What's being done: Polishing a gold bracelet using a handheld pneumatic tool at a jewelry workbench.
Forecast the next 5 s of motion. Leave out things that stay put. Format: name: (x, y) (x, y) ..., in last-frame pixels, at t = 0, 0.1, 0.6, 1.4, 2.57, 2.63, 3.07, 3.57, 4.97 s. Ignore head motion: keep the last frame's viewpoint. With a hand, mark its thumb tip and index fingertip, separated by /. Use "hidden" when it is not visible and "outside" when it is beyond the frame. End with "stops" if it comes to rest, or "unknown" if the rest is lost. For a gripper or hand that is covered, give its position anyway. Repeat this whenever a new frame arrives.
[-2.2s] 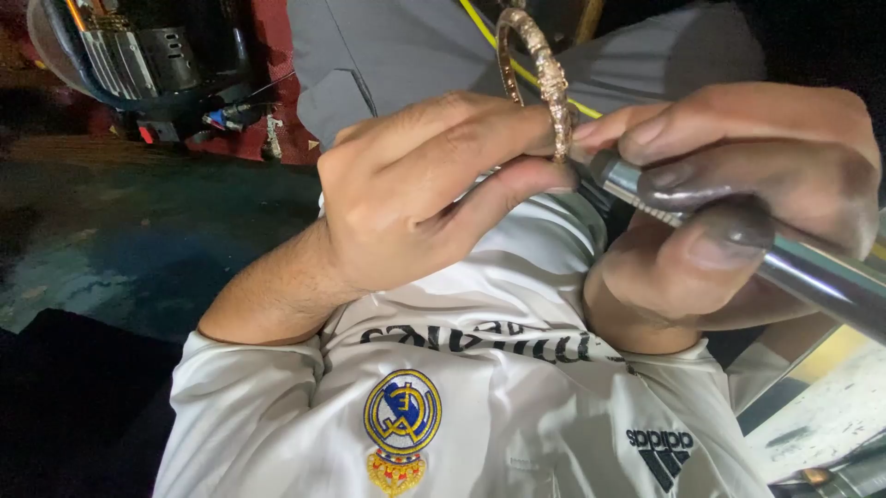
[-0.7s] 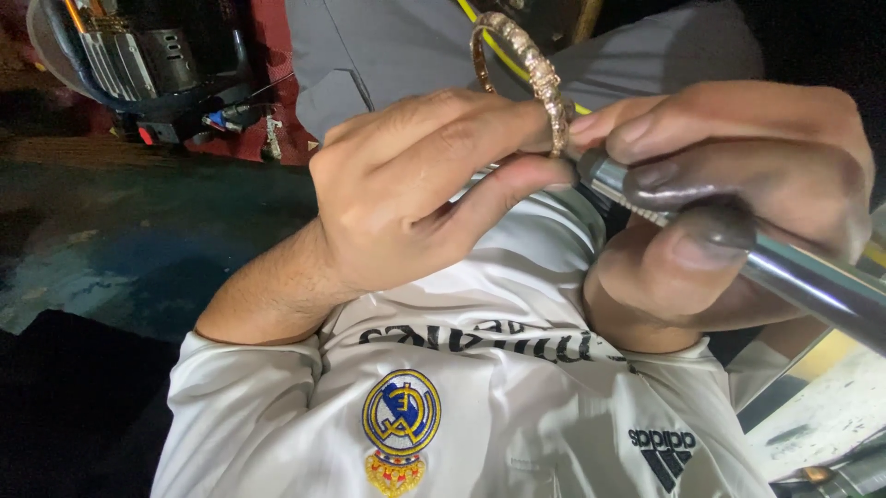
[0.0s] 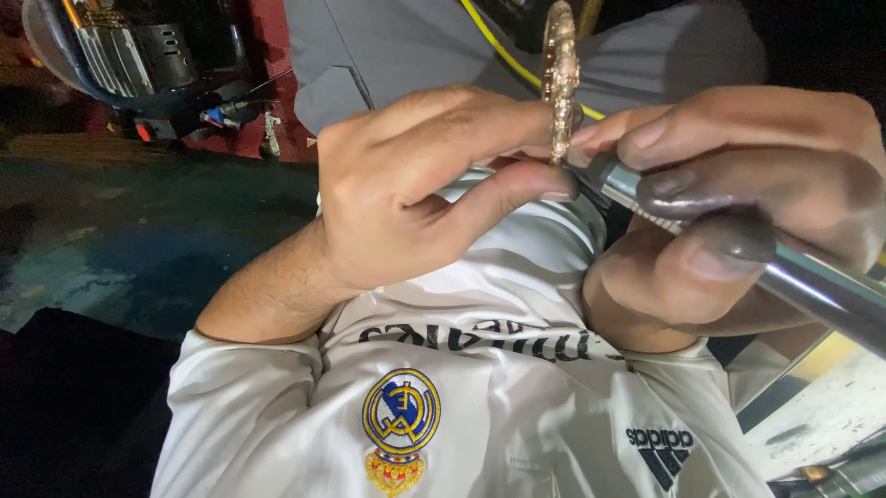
gold bracelet: (561, 80) (562, 80) (569, 81) (539, 82) (571, 76) (578, 79) (566, 66) (568, 77) (565, 87)
silver pneumatic polishing tool with yellow hose: (755, 249) (754, 251) (750, 251) (755, 247) (771, 246) (784, 243) (816, 243) (789, 248) (752, 269)
left hand: (566, 175)/(564, 134) (565, 174)/(565, 135) (568, 173)/(562, 135) (573, 177)/(557, 127) (567, 180)/(561, 130) (568, 183)/(562, 124) (561, 175)/(551, 93) (565, 178)/(559, 96) (564, 178)/(553, 127)
right hand: (710, 207)/(677, 178) (715, 221)/(677, 174) (714, 195)/(687, 173) (708, 189)/(680, 180) (757, 240)/(718, 215) (829, 289)/(727, 232) (808, 289)/(653, 182) (663, 233)/(664, 148) (719, 204)/(680, 198)

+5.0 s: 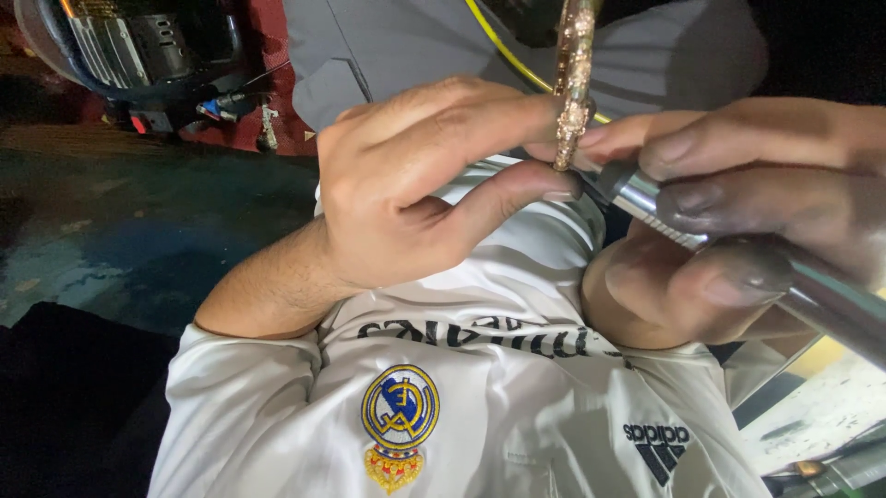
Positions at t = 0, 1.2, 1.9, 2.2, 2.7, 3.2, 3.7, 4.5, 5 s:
gold bracelet: (574, 80) (510, 89) (505, 88) (503, 87) (505, 84) (506, 87) (516, 76) (528, 70) (550, 67)
silver pneumatic polishing tool with yellow hose: (761, 267) (761, 253) (751, 255) (748, 254) (755, 249) stops
left hand: (571, 174)/(562, 122) (573, 170)/(548, 127) (572, 161)/(541, 127) (574, 159)/(539, 123) (575, 158)/(542, 118) (582, 153)/(542, 114) (570, 156)/(547, 117) stops
right hand: (730, 201)/(688, 194) (725, 183)/(692, 173) (706, 210)/(687, 167) (705, 214)/(681, 169) (719, 212)/(686, 158) (715, 208)/(684, 161) (706, 195)/(688, 169) (712, 184)/(685, 168) (714, 203)/(694, 172)

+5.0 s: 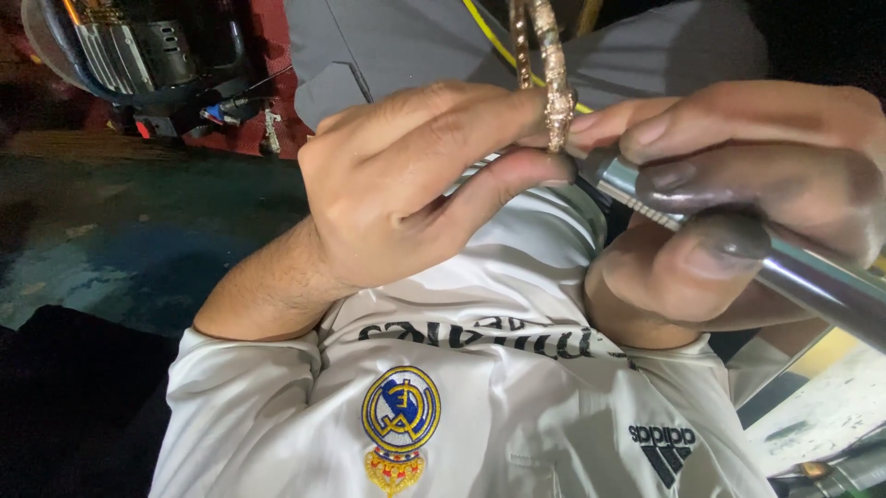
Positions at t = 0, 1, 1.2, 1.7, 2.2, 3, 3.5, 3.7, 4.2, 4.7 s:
gold bracelet: (541, 69) (543, 71) (532, 74) (501, 85) (497, 87) (511, 82) (524, 75) (530, 73) (548, 70) (524, 76)
right hand: (702, 202)/(685, 172) (702, 200)/(687, 173) (712, 219)/(676, 174) (707, 216)/(667, 165) (717, 209)/(676, 154) (713, 211)/(667, 162) (711, 217)/(662, 163) (708, 215)/(668, 164) (713, 200)/(677, 167) (713, 209)/(673, 165)

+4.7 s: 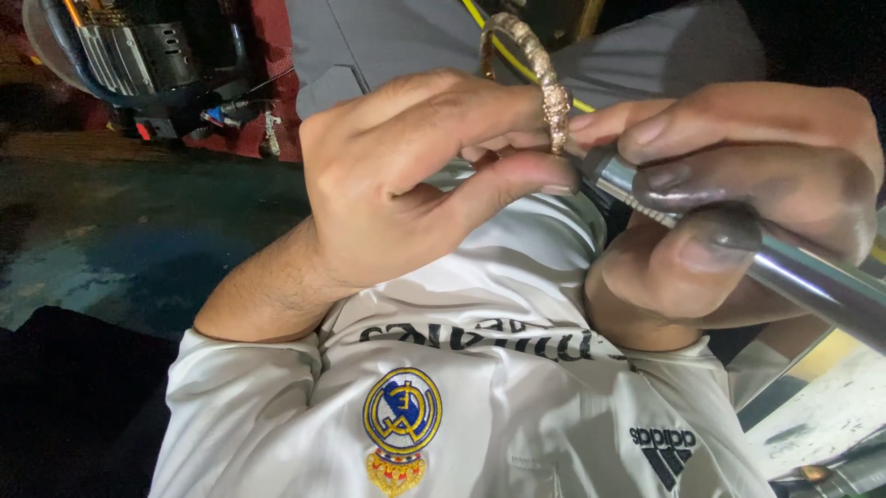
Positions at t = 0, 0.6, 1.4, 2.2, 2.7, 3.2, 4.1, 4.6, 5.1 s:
gold bracelet: (526, 80) (497, 93) (533, 79) (534, 75) (533, 77) (554, 68) (531, 71) (503, 82) (510, 67)
silver pneumatic polishing tool with yellow hose: (748, 246) (742, 242) (744, 246) (738, 241) (744, 235) (733, 220) (738, 234) (728, 239) (764, 234)
left hand: (569, 171)/(547, 108) (563, 168)/(537, 131) (558, 170)/(541, 124) (559, 171)/(547, 118) (559, 173)/(548, 123) (551, 176)/(546, 95) (566, 168)/(550, 124) (559, 165)/(540, 121) (559, 151)/(541, 102)
right hand: (712, 210)/(672, 168) (706, 202)/(665, 167) (711, 216)/(667, 169) (722, 194)/(647, 159) (731, 163)/(645, 144) (756, 200)/(697, 174) (762, 202)/(686, 191) (709, 191)/(662, 159) (756, 226)/(747, 142)

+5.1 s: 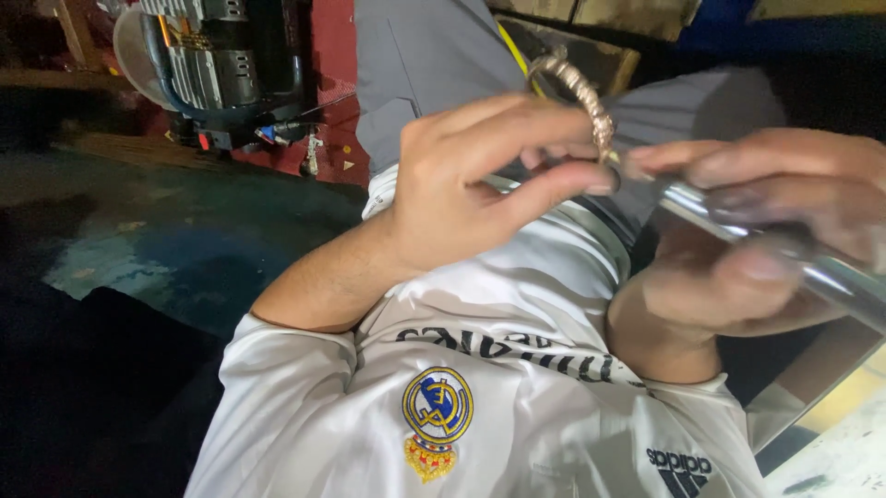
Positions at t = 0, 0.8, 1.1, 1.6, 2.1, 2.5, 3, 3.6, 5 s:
gold bracelet: (573, 108) outside hidden hidden hidden hidden hidden hidden hidden
gold bracelet: hidden hidden hidden hidden outside outside (560, 2) outside outside
silver pneumatic polishing tool with yellow hose: (782, 253) (821, 209) (810, 179) (801, 155) (784, 151) (754, 130) (750, 124) outside outside
left hand: (608, 178)/(596, 137) outside outside (558, 13)/outside (596, 13)/outside (586, 2)/(566, 1) outside (714, 67)/(747, 9) (704, 87)/outside
right hand: (776, 241)/(769, 182) (774, 173)/(758, 148) (753, 134)/(724, 129) (759, 89)/(727, 100) (738, 92)/(714, 90) (720, 77)/(718, 78) (719, 72)/(711, 73) outside/(880, 140) outside

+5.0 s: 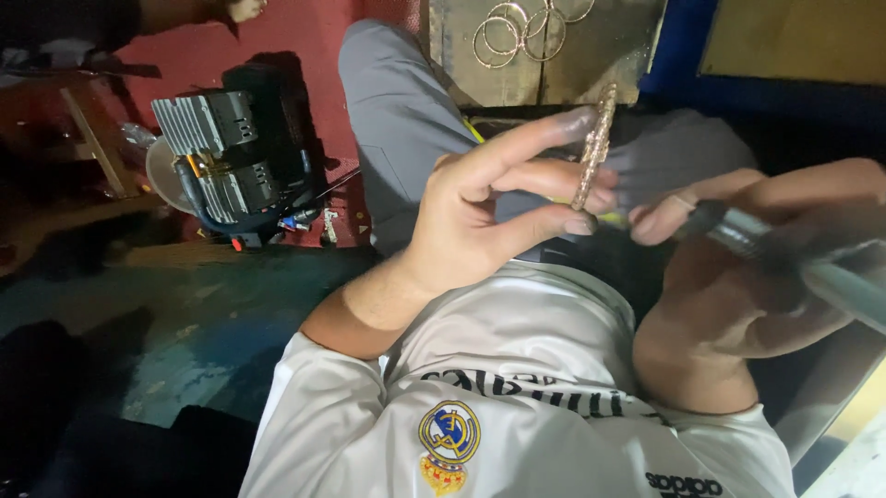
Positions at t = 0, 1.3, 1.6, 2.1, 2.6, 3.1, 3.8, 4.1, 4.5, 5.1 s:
gold bracelet: (597, 147) (558, 279) (574, 290) (576, 297) (567, 298) (584, 289) (564, 280) (555, 288) (557, 287) (575, 289)
silver pneumatic polishing tool with yellow hose: (810, 270) (749, 446) (728, 423) (710, 436) (697, 428) (723, 418) (712, 410) (708, 390) (696, 399) (715, 392)
left hand: (584, 228)/(575, 131) (581, 340)/(578, 300) (583, 352)/(577, 312) (582, 368)/(577, 336) (578, 365)/(567, 336) (568, 355)/(562, 315) (572, 341)/(564, 305) (573, 347)/(559, 316) (574, 349)/(562, 322) (577, 353)/(568, 327)
right hand: (832, 278)/(750, 222) (697, 460)/(658, 358) (714, 406)/(647, 333) (717, 463)/(690, 403) (697, 455)/(667, 379) (663, 400)/(660, 345) (679, 415)/(664, 358) (644, 379)/(609, 308) (656, 397)/(646, 330) (676, 371)/(605, 316)

